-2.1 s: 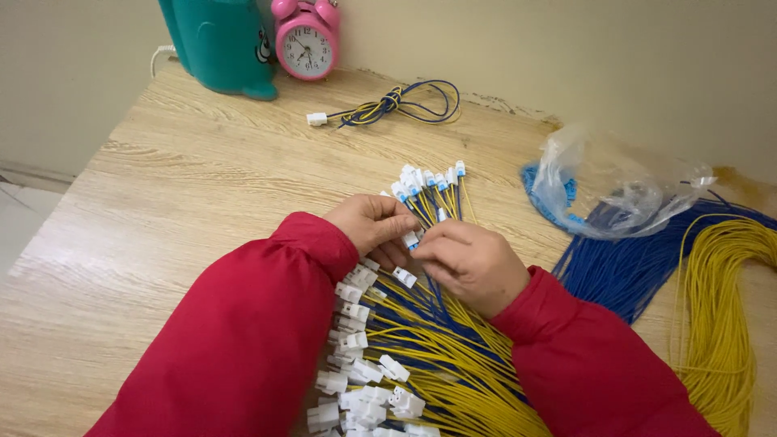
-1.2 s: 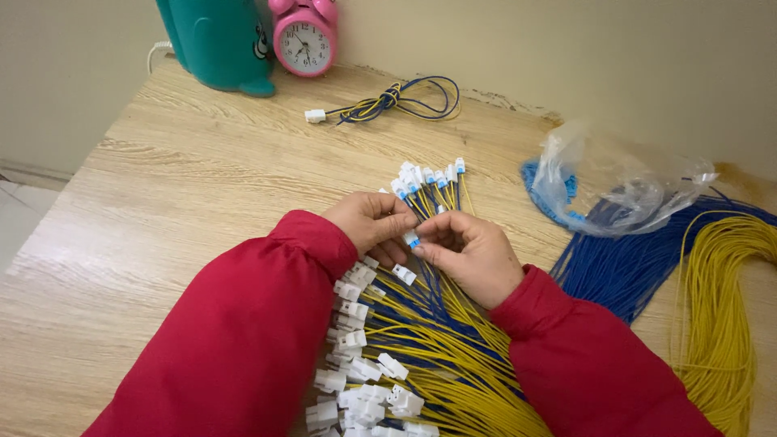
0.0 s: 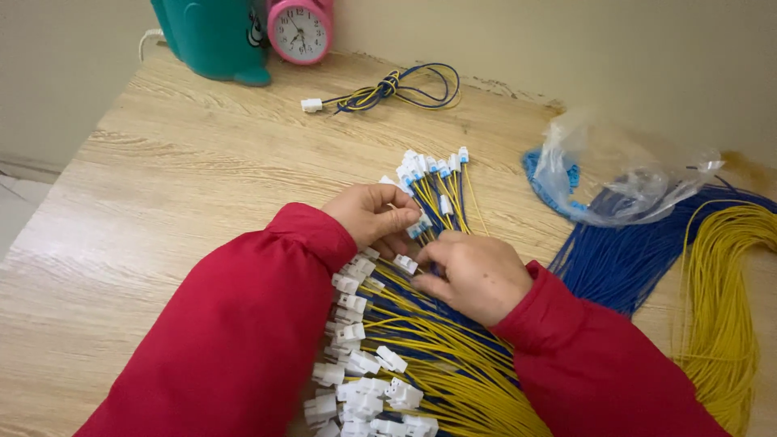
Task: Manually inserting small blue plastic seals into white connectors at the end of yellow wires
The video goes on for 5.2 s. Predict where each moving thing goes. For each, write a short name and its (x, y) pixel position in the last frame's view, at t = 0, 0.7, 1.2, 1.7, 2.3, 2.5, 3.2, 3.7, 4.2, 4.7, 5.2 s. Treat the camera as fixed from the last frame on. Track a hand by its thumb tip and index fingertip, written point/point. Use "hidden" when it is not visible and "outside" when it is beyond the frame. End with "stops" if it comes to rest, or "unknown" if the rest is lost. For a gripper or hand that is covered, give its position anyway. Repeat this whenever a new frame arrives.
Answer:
white connector with yellow and blue wires: (418, 227) (428, 212) stops
white connector with yellow and blue wires: (406, 263) (418, 249) (408, 239) (412, 243) (410, 245) (410, 245) (419, 248) stops
left hand: (417, 218)/(415, 214) (413, 250)/(413, 239) (402, 240)/(415, 231) (411, 245)/(423, 234) (404, 246)/(414, 238) (405, 246)/(415, 238) (419, 245)/(425, 239) stops
right hand: (415, 278)/(422, 266) (424, 263)/(436, 261) (571, 196)/(578, 195) (565, 215)/(566, 201) (590, 176)/(587, 175) (590, 173)/(589, 171) (436, 253)/(418, 241) (432, 265)/(436, 266) (434, 259)/(436, 262) (427, 263)/(425, 260) (430, 254)/(432, 239)

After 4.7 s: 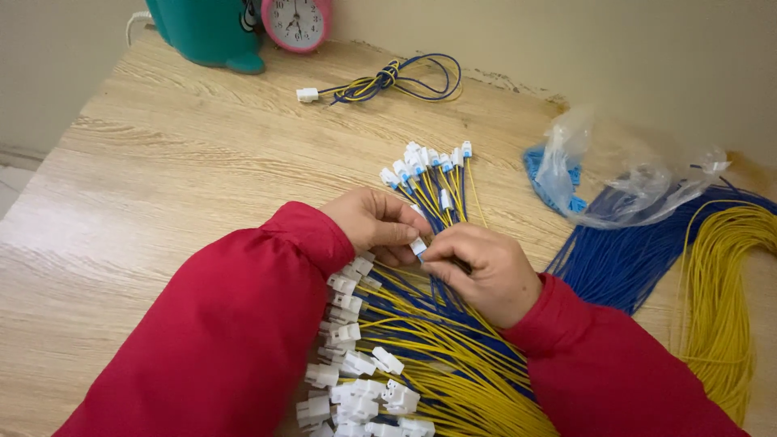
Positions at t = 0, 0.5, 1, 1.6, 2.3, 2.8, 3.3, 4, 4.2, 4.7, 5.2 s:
white connector with yellow and blue wires: (418, 246) (420, 245) (419, 244) (427, 237) (433, 231) stops
white connector with yellow and blue wires: hidden hidden hidden hidden hidden (390, 216) (397, 222) (396, 220) (399, 221) (410, 222) (413, 223)
small blue plastic seal: hidden hidden hidden hidden hidden hidden hidden (595, 172) (603, 154) (422, 243) (421, 239)
left hand: (418, 239)/(427, 235) (418, 238)/(426, 233) (421, 238)/(428, 231) (420, 233)/(429, 219) (402, 230)/(406, 224) (392, 227)/(411, 209) (400, 224)/(416, 212) (398, 224)/(415, 208) (399, 226)/(414, 212) (411, 222)/(419, 212) (412, 220)/(418, 215)
right hand: (424, 261)/(422, 257) (427, 251)/(429, 236) (425, 248)/(434, 242) (413, 275)/(410, 265) (452, 225)/(454, 220) (582, 204)/(579, 198) (582, 193)/(583, 193) (593, 179)/(596, 167) (596, 165)/(598, 152) (425, 245)/(424, 239) (424, 241)/(421, 240)

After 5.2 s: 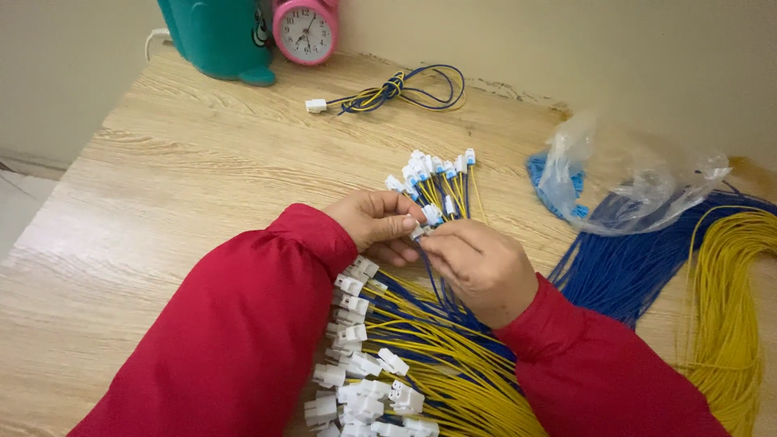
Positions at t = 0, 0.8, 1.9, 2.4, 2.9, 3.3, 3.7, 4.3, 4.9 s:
white connector with yellow and blue wires: (415, 228) (416, 231) (415, 231) (415, 231) (418, 228) (419, 220) (426, 213) stops
white connector with yellow and blue wires: hidden hidden hidden hidden hidden (379, 249) (406, 224) (396, 223) (399, 224)
small blue plastic seal: (422, 244) (421, 238) (418, 239) (417, 236) (419, 231) (416, 227) hidden hidden hidden
left hand: (414, 225)/(420, 221) (415, 225)/(420, 220) (414, 225)/(422, 220) (414, 226)/(422, 220) (419, 225)/(422, 219) (416, 218)/(422, 204) (412, 225)/(416, 210) (395, 225)/(401, 217) (402, 226)/(411, 218)
right hand: (425, 245)/(422, 244) (428, 247)/(422, 245) (424, 235)/(418, 228) (423, 230)/(424, 225) (403, 277)/(400, 266) (414, 273)/(412, 270) (433, 255)/(434, 251) (583, 206)/(585, 201) (589, 203)/(590, 195)

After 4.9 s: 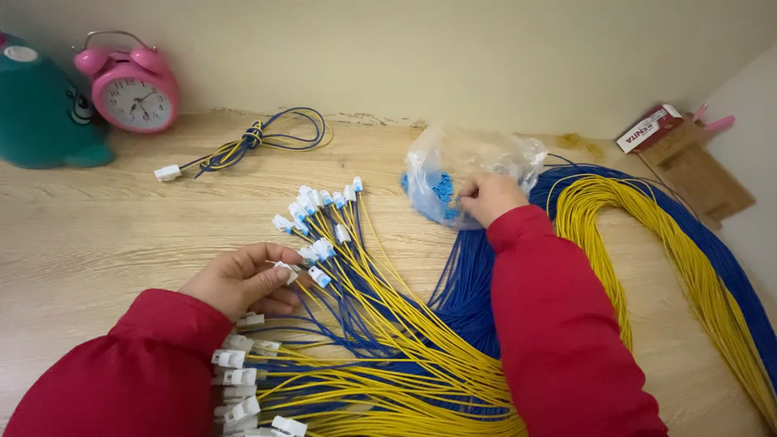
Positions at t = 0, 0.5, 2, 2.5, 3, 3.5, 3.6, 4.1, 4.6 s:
white connector with yellow and blue wires: (287, 272) (297, 271) (292, 278) (297, 278) (299, 275) (296, 275) (296, 275) (299, 268) (309, 257)
white connector with yellow and blue wires: (251, 320) (251, 320) (251, 320) (251, 320) (251, 320) (251, 320) (251, 320) (251, 320) (287, 272)
small blue plastic seal: hidden (370, 222) (287, 287) (297, 286) (297, 281) (296, 278) (296, 278) (298, 272) hidden
left hand: (288, 274)/(300, 262) (294, 270)/(303, 261) (293, 270)/(304, 264) (294, 272)/(304, 263) (290, 266)/(304, 261) (290, 266)/(304, 263) (290, 267)/(304, 262) (292, 262)/(306, 251) (287, 254)/(298, 250)
right hand: (462, 202)/(462, 194) (378, 227)/(365, 203) (293, 288)/(289, 291) (302, 293)/(302, 267) (299, 287)/(297, 262) (301, 278)/(303, 260) (301, 278)/(301, 261) (293, 325)/(298, 308) (308, 299)/(334, 296)

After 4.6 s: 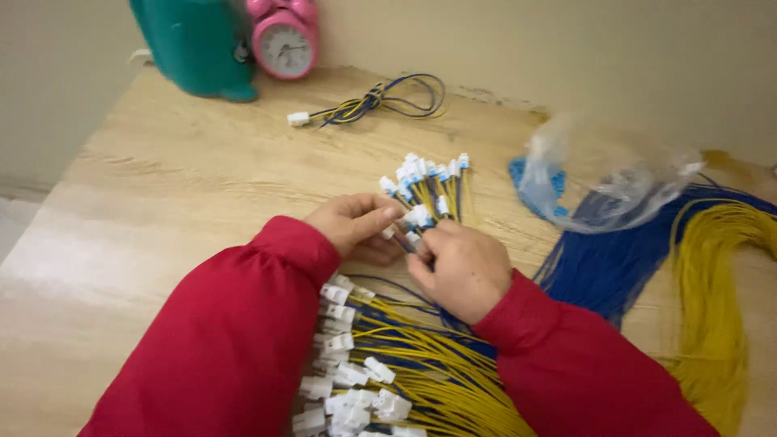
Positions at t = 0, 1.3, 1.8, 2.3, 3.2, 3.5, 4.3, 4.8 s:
white connector with yellow and blue wires: (390, 231) (374, 223) (379, 229) (381, 229) (385, 230) (389, 226) stops
small blue plastic seal: hidden hidden hidden hidden (411, 238) (400, 230) stops
left hand: (393, 214)/(400, 213) (385, 230)/(393, 221) (381, 236)/(400, 224) (384, 227)/(399, 224) (386, 221)/(396, 202) (386, 219)/(391, 197) (387, 217)/(390, 200) (389, 217)/(396, 203)
right hand: (406, 260)/(430, 264) (561, 211)/(558, 202) (557, 202)/(558, 194) (551, 208)/(554, 199) (423, 239)/(422, 225) (404, 234)/(406, 228) (405, 236)/(401, 239) (403, 232)/(404, 237)

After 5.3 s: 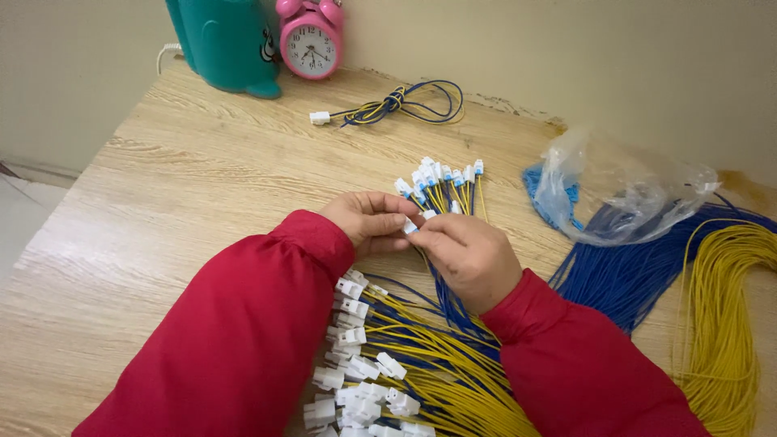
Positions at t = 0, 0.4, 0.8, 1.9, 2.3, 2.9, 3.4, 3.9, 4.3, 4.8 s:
white connector with yellow and blue wires: (409, 226) (412, 231) (412, 230) (413, 220) (428, 214) hidden hidden hidden hidden hidden
white connector with yellow and blue wires: hidden hidden hidden hidden (360, 255) (398, 207) (392, 208) (396, 208) stops
left hand: (407, 222)/(415, 211) (407, 225)/(415, 211) (409, 226)/(415, 210) (409, 222)/(417, 204) (402, 204)/(408, 196) (400, 207)/(408, 199) (386, 205)/(399, 200) (394, 205)/(404, 199) stops
right hand: (418, 234)/(411, 239) (419, 242)/(418, 226) (420, 240)/(424, 216) (402, 291)/(406, 279) (418, 269)/(432, 270) (505, 197)/(507, 194) (574, 227)/(573, 222) (579, 227)/(579, 219) (584, 217)/(582, 218) (507, 204)/(497, 184)

